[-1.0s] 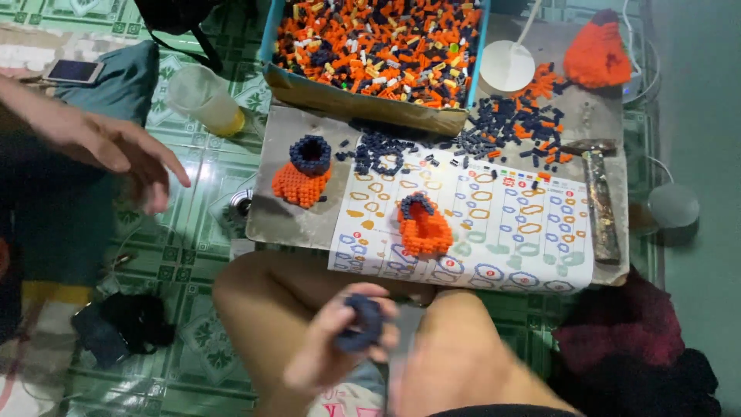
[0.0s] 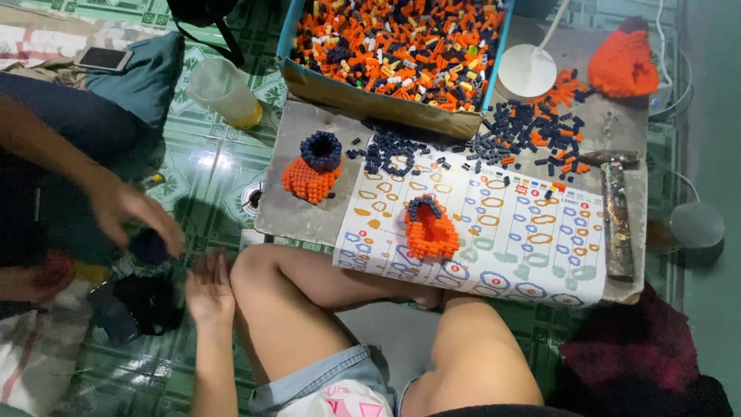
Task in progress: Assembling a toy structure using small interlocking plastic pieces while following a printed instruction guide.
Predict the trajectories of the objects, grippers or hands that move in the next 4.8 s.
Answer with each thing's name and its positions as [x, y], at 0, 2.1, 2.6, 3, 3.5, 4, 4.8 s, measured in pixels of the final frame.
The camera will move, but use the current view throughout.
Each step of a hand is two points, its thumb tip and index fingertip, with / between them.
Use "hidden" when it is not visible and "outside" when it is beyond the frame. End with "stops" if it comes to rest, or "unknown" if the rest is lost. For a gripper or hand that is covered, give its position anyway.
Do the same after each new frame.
hollow orange block piece with navy edge: [431, 228] [431, 228] [437, 221] [419, 227] [380, 219] [506, 200] [268, 120]
navy block ring: [397, 159] [397, 159] [410, 164] [344, 237] [253, 305] [215, 196] [208, 180]
left hand: [190, 268]/[202, 255] [306, 269]/[303, 249] [393, 172]/[393, 167] [346, 251]/[343, 237] [285, 306]/[286, 285] [238, 207]/[238, 192] [254, 188]/[244, 180]

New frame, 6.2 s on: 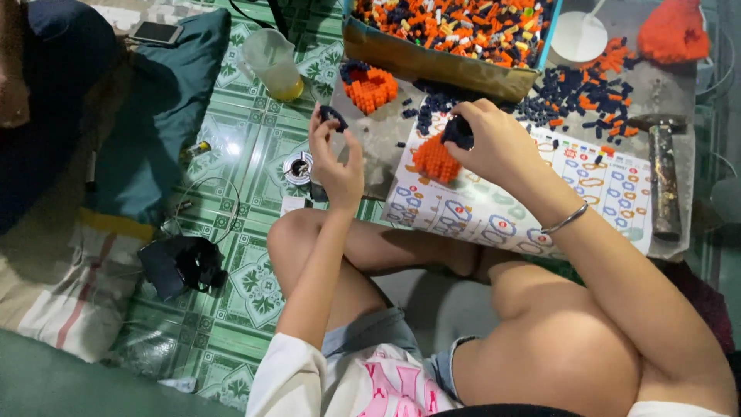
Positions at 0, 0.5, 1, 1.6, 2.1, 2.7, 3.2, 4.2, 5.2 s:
orange block boot with navy cuff: [443, 151] [464, 141] stops
navy block ring: [332, 118] [341, 122] [337, 119] [337, 118] [436, 174] [518, 183] [519, 190] stops
left hand: [348, 130]/[338, 122] [354, 133]/[346, 126] [352, 132]/[344, 125] [352, 129]/[344, 122] [443, 196]/[419, 169] [512, 228]/[515, 196] [419, 251]/[417, 259] [394, 218]/[396, 213] [401, 211]/[402, 210]
right hand: [455, 148]/[457, 116] [484, 171]/[495, 134] [486, 157]/[495, 121] [476, 196]/[492, 149] [532, 166]/[531, 152] [519, 173]/[519, 163] [513, 202]/[535, 153] [506, 199]/[522, 169] [512, 205]/[529, 170]

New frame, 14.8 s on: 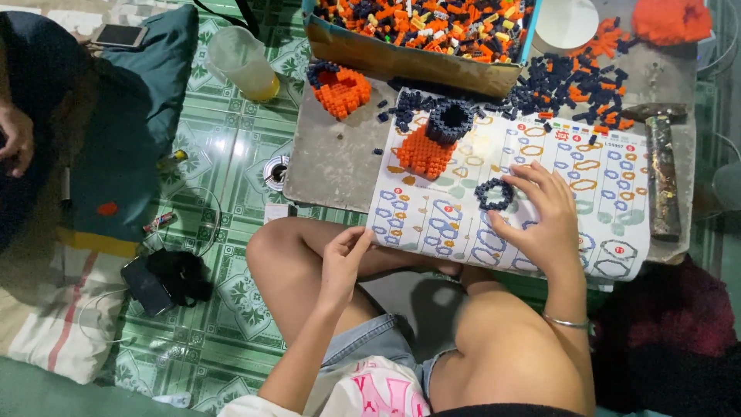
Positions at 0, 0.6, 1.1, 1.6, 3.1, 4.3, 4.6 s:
left hand: [370, 232]/[375, 230] [367, 236]/[372, 228] [366, 237]/[371, 230] [345, 238]/[343, 231] [485, 204]/[486, 192] [484, 209]/[487, 197] [483, 211]/[486, 199]
right hand: [485, 211]/[503, 177] [489, 215]/[501, 181] [489, 215]/[502, 173] [482, 219]/[489, 197] [488, 207]/[492, 206] [484, 214]/[495, 209] [483, 217]/[494, 211]

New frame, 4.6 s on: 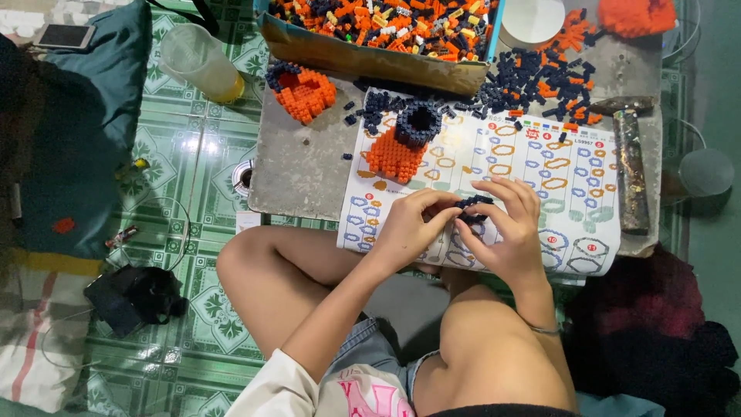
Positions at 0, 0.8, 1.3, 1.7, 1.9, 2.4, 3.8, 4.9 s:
navy block ring: [474, 207] [488, 201] [487, 201] [487, 202] [486, 203] [484, 201] [479, 196] [482, 203]
right hand: [456, 219]/[466, 213] [474, 212]/[474, 207] [475, 209]/[475, 208] [474, 210]/[477, 208] [475, 210]/[475, 209] [473, 206]/[473, 206] [468, 213]/[477, 194] [468, 218]/[475, 201]

